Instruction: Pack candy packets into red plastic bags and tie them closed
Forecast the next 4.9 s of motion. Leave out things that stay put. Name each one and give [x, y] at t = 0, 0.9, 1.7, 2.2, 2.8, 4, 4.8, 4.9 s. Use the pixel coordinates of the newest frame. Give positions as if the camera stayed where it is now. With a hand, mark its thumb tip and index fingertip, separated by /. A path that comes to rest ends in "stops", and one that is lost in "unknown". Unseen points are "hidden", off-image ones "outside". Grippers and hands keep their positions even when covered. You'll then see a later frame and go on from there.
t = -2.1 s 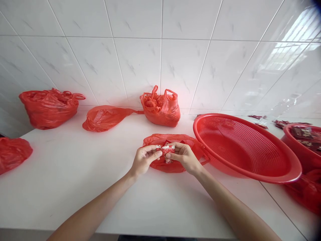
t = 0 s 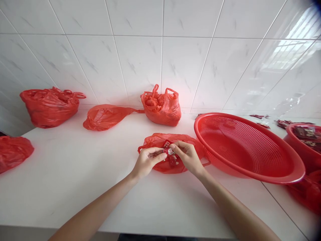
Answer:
red plastic bag: [171, 159] [171, 159] [171, 159] [171, 159] [171, 159] [171, 159] [164, 150] [162, 150]
left hand: [167, 154]/[169, 151] [165, 153]/[167, 157] [164, 153]/[167, 154] [164, 152]/[168, 157] [164, 153]/[168, 153] [158, 156]/[158, 143] [140, 138]/[142, 132] [136, 136]/[136, 129]
right hand: [172, 145]/[173, 154] [173, 147]/[174, 150] [172, 147]/[173, 150] [173, 146]/[174, 149] [174, 145]/[174, 147] [174, 150]/[171, 147] [179, 159]/[170, 144] [184, 158]/[173, 140]

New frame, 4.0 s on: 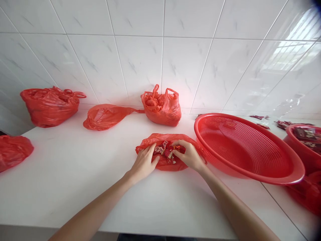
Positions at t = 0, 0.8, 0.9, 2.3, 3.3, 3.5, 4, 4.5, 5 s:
red plastic bag: [170, 157] [164, 150] [162, 149] [166, 144] [151, 154] [146, 148] [154, 144] [161, 156] [163, 149]
left hand: [157, 156]/[158, 143] [140, 138]/[142, 132] [136, 136]/[136, 128] [146, 110]/[147, 107] [155, 106]/[152, 102] [141, 100]/[144, 99] [125, 96]/[131, 107] [118, 102]/[132, 97] [150, 112]/[151, 116]
right hand: [174, 150]/[171, 147] [179, 159]/[170, 144] [184, 158]/[173, 140] [200, 103]/[204, 115] [160, 127]/[155, 118] [175, 105]/[167, 111] [177, 105]/[175, 116] [175, 107]/[175, 115] [171, 114]/[175, 121]

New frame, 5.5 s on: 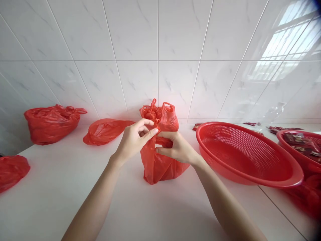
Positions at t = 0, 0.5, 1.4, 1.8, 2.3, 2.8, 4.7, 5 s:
red plastic bag: [162, 163] [163, 162] [154, 158] [153, 156] [159, 162] [161, 167] hidden [52, 157]
left hand: [157, 131]/[155, 127] [164, 137]/[154, 151] [149, 129]/[151, 126] [145, 134]/[147, 132] [167, 143]/[168, 133] [161, 131]/[161, 137] unknown
right hand: [160, 149]/[160, 149] [167, 142]/[162, 140] [167, 142]/[168, 146] [174, 159]/[179, 166] [164, 132]/[168, 136] [156, 151]/[163, 154] [186, 125]/[183, 122] [184, 141]/[180, 136]

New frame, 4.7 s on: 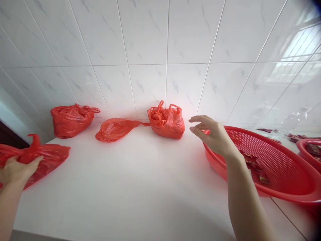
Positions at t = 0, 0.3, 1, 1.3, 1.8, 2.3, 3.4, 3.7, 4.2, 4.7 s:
red plastic bag: hidden hidden [160, 113] [160, 104] [167, 99] [169, 94] [165, 160] [156, 154] [160, 152] [169, 172]
right hand: [192, 127]/[189, 124] [189, 143]/[185, 138] [189, 145]/[183, 139] [190, 144]/[184, 139] [188, 144]/[182, 139] [186, 145]/[180, 138] [182, 153]/[179, 156] [165, 159]/[163, 165] [174, 160]/[172, 157] [181, 185]/[179, 179]

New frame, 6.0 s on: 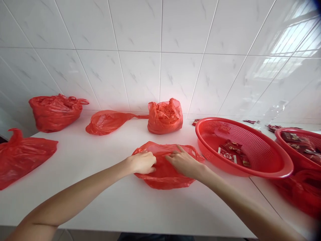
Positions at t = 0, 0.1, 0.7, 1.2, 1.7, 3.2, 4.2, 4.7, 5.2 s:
red plastic bag: [166, 166] [165, 166] [168, 167] [165, 167] [169, 161] [177, 163] stops
handful of red candy packets: [233, 153] [233, 153] [233, 153] [233, 153] [233, 153] [225, 150] [223, 149] [223, 149] [222, 134]
left hand: [152, 169]/[147, 171] [149, 168]/[145, 170] [157, 163]/[156, 169] [147, 169]/[138, 175] [154, 165]/[151, 167] [158, 161]/[158, 164] stops
right hand: [177, 162]/[173, 165] [177, 166]/[175, 165] [187, 164]/[185, 169] [184, 177]/[186, 172] [183, 169]/[186, 168] [227, 157]/[227, 151] [223, 155]/[218, 145] [224, 153]/[220, 148] [219, 136]/[220, 132]

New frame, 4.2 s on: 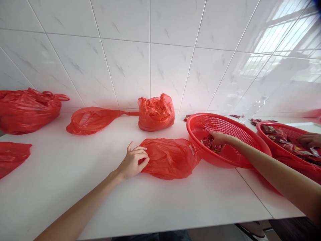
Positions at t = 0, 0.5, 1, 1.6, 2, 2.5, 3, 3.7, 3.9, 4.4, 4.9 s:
handful of red candy packets: [212, 143] [211, 143] [211, 129] [159, 155] [165, 159] stops
left hand: [148, 159]/[148, 164] [148, 160]/[148, 164] [148, 160]/[148, 164] [146, 162]/[147, 165] [146, 163]/[148, 165] [154, 169]/[160, 163] [153, 168]/[159, 168] [155, 162]/[158, 163] [155, 160]/[157, 162] [151, 154]/[146, 155] [155, 154]/[158, 158]
right hand: [212, 148]/[207, 139] [213, 147]/[209, 143] [209, 132]/[209, 128] [165, 158]/[163, 152] [168, 155]/[170, 154] [166, 152]/[169, 154] [171, 154]/[177, 156] [171, 158]/[167, 153] [164, 158]/[161, 154] [166, 154]/[166, 148] [166, 149]/[168, 151]

